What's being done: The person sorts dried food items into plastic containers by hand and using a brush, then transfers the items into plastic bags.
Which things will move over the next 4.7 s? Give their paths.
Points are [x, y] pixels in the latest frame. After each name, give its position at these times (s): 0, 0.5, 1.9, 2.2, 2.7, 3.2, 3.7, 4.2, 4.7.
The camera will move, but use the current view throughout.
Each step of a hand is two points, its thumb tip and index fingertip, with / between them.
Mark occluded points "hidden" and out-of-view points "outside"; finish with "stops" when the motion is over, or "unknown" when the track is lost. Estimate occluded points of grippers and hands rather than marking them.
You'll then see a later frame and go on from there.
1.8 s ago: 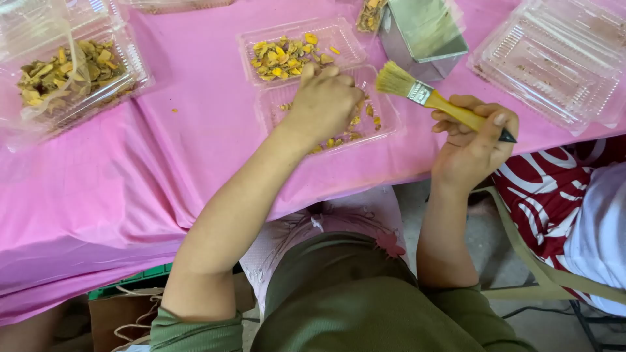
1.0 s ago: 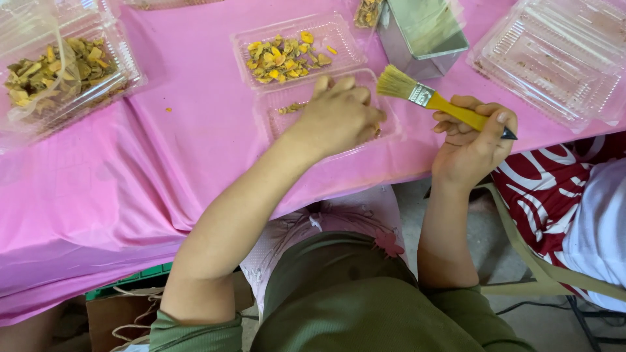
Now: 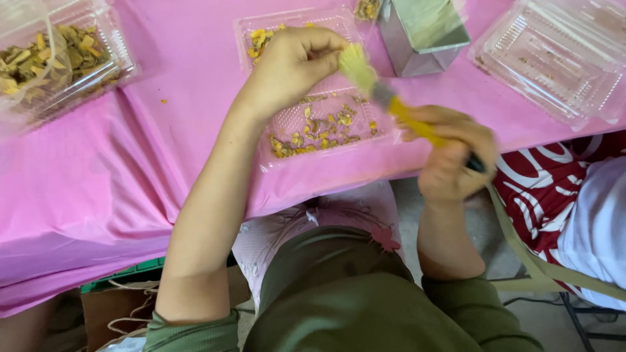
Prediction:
yellow-handled paintbrush: [403, 111] [413, 110] [402, 127] [413, 130] [383, 134] [412, 113] [423, 113] stops
dried yellow slice: [341, 57] [306, 24] hidden hidden hidden hidden hidden hidden hidden
left hand: [345, 56]/[354, 61] [300, 19]/[307, 22] [312, 94]/[320, 93] [310, 98]/[320, 93] [309, 105]/[317, 90] [280, 45]/[283, 54] [312, 127]/[313, 108] [307, 101]/[297, 104] [327, 144]/[317, 132]
right hand: [457, 150]/[435, 127] [464, 124]/[449, 115] [467, 151]/[444, 145] [484, 157]/[455, 147] [445, 160]/[419, 151] [459, 122]/[443, 115] [478, 121]/[458, 118] [479, 121]/[459, 117] [483, 123]/[458, 122]

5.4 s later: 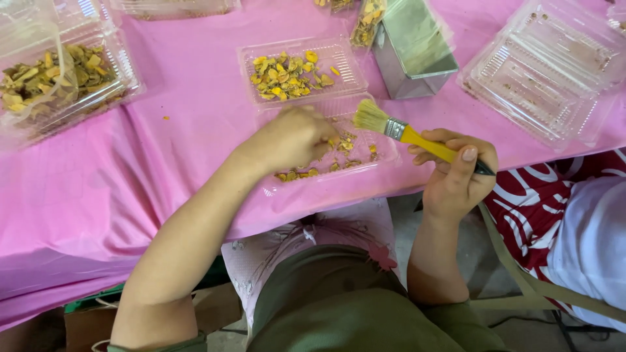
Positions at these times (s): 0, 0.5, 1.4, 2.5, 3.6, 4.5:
yellow-handled paintbrush: [419, 139] [385, 151] [433, 126] [403, 146] [419, 143] [400, 139]
dried yellow slice: [332, 142] [327, 102] hidden hidden hidden hidden
dried yellow slice: hidden hidden hidden [330, 94] [302, 60] hidden
left hand: [330, 151]/[333, 146] [321, 119]/[337, 89] [288, 68]/[296, 60] [330, 97]/[337, 86] [291, 57]/[304, 56] [333, 106]/[349, 101]
right hand: [476, 148]/[452, 146] [433, 167]/[415, 165] [494, 133]/[468, 130] [472, 144]/[443, 146] [476, 147]/[455, 140] [454, 153]/[434, 143]

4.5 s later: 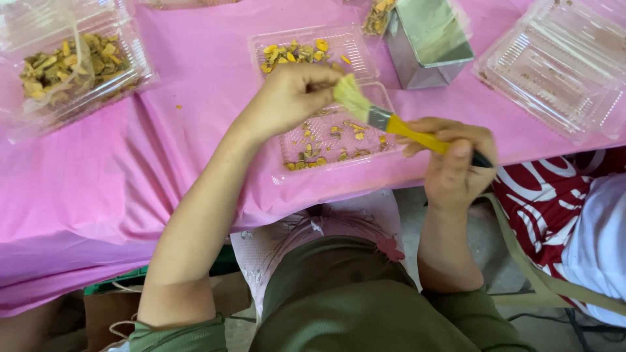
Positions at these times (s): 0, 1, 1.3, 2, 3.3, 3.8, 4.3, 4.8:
yellow-handled paintbrush: [406, 129] [409, 129] [430, 131] [445, 112] [407, 108] stops
dried yellow slice: [338, 86] [320, 55] hidden hidden hidden hidden hidden hidden
left hand: [340, 97]/[355, 92] [312, 57]/[326, 51] [314, 87]/[316, 69] [300, 136]/[301, 133] [316, 172]/[334, 130] [350, 157]/[354, 156] [325, 134]/[330, 120] [332, 145]/[332, 142]
right hand: [461, 144]/[441, 133] [463, 133]/[444, 128] [491, 139]/[469, 132] [512, 115]/[488, 114] [469, 106]/[445, 105] [467, 104]/[442, 105] [470, 105]/[445, 104] [471, 105]/[447, 107]

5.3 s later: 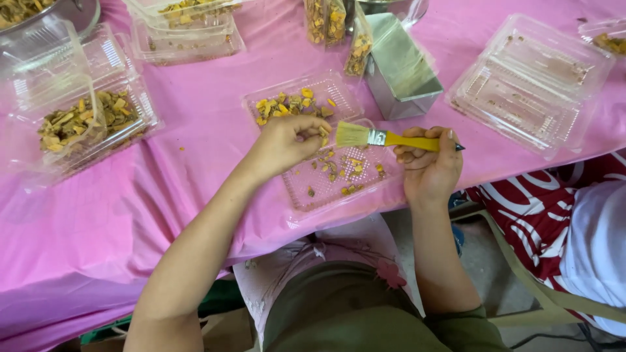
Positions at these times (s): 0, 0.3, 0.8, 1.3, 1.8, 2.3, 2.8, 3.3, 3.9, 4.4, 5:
yellow-handled paintbrush: [395, 139] [395, 139] [409, 143] [389, 150] [426, 135] [422, 134] [394, 162] [407, 159] [408, 160] [382, 168] [431, 146]
dried yellow slice: [325, 139] [331, 140] [322, 124] [322, 115] hidden hidden hidden hidden hidden hidden hidden
left hand: [320, 143]/[331, 129] [328, 144]/[337, 131] [323, 129]/[330, 126] [317, 118]/[324, 120] [292, 116]/[297, 104] [323, 159]/[327, 158] [323, 127]/[329, 120] [298, 118]/[306, 105] [333, 146]/[333, 147] [326, 144]/[329, 133] [284, 123]/[285, 125]
right hand: [451, 131]/[431, 135] [450, 133]/[429, 134] [472, 149]/[448, 148] [440, 183]/[423, 172] [479, 143]/[462, 140] [478, 139]/[456, 140] [445, 192]/[427, 180] [450, 171]/[438, 160] [460, 182]/[445, 168] [416, 172]/[405, 174] [481, 153]/[462, 148]

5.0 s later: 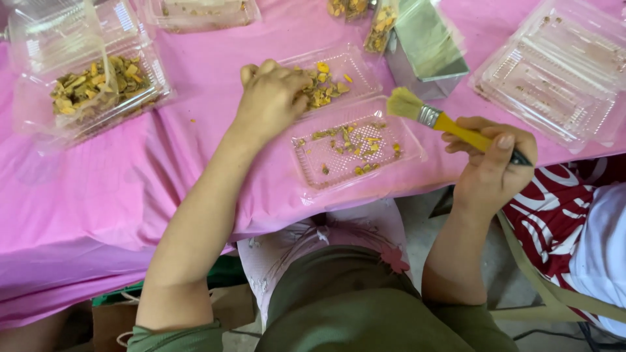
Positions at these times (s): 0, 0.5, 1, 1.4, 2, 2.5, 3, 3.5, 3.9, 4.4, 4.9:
yellow-handled paintbrush: [453, 126] [446, 114] [448, 119] [436, 124] [438, 134] [449, 118] [449, 117] [447, 119] [417, 104] [428, 99] [440, 95]
dried yellow slice: hidden hidden [350, 85] [356, 84] [365, 80] hidden hidden hidden hidden hidden hidden
left hand: [298, 97]/[300, 98] [373, 133]/[365, 134] [352, 87]/[358, 80] [359, 88]/[363, 73] [361, 90]/[370, 81] [312, 72]/[317, 63] [349, 135]/[345, 128] [360, 126]/[351, 126] [362, 122]/[357, 117] [355, 114]/[348, 121] [331, 50]/[325, 52]
right hand: [508, 135]/[486, 131] [509, 116]/[483, 116] [512, 129]/[488, 125] [502, 161]/[476, 147] [504, 180]/[490, 161] [507, 120]/[483, 120] [514, 120]/[487, 119] [513, 120]/[485, 122] [413, 146]/[413, 134] outside outside

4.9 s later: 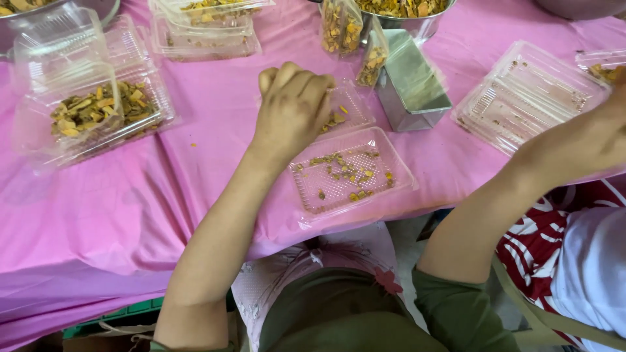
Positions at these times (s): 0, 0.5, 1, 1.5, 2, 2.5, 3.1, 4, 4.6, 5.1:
yellow-handled paintbrush: [428, 131] [437, 128] [391, 145] [434, 150] [433, 150] [439, 166] [428, 159] [430, 147] [430, 149] [421, 155]
dried yellow slice: hidden [324, 80] [346, 96] hidden hidden hidden hidden hidden hidden hidden
dried yellow slice: hidden hidden hidden hidden hidden [366, 147] [357, 116] hidden hidden hidden
left hand: [332, 88]/[326, 89] [321, 84]/[326, 70] [341, 100]/[348, 93] [322, 106]/[333, 103] [372, 172]/[377, 167] [369, 148]/[363, 148] [357, 113]/[360, 115] [317, 181]/[316, 186] [352, 179]/[350, 174] [350, 140]/[354, 141]
right hand: [596, 105]/[618, 82] [477, 152]/[465, 141] [421, 165]/[411, 157] [476, 152]/[463, 152] [475, 150]/[462, 151] [487, 187]/[480, 181] [480, 189]/[469, 178] [482, 145]/[460, 146] [491, 148]/[464, 147] [481, 157]/[459, 157]

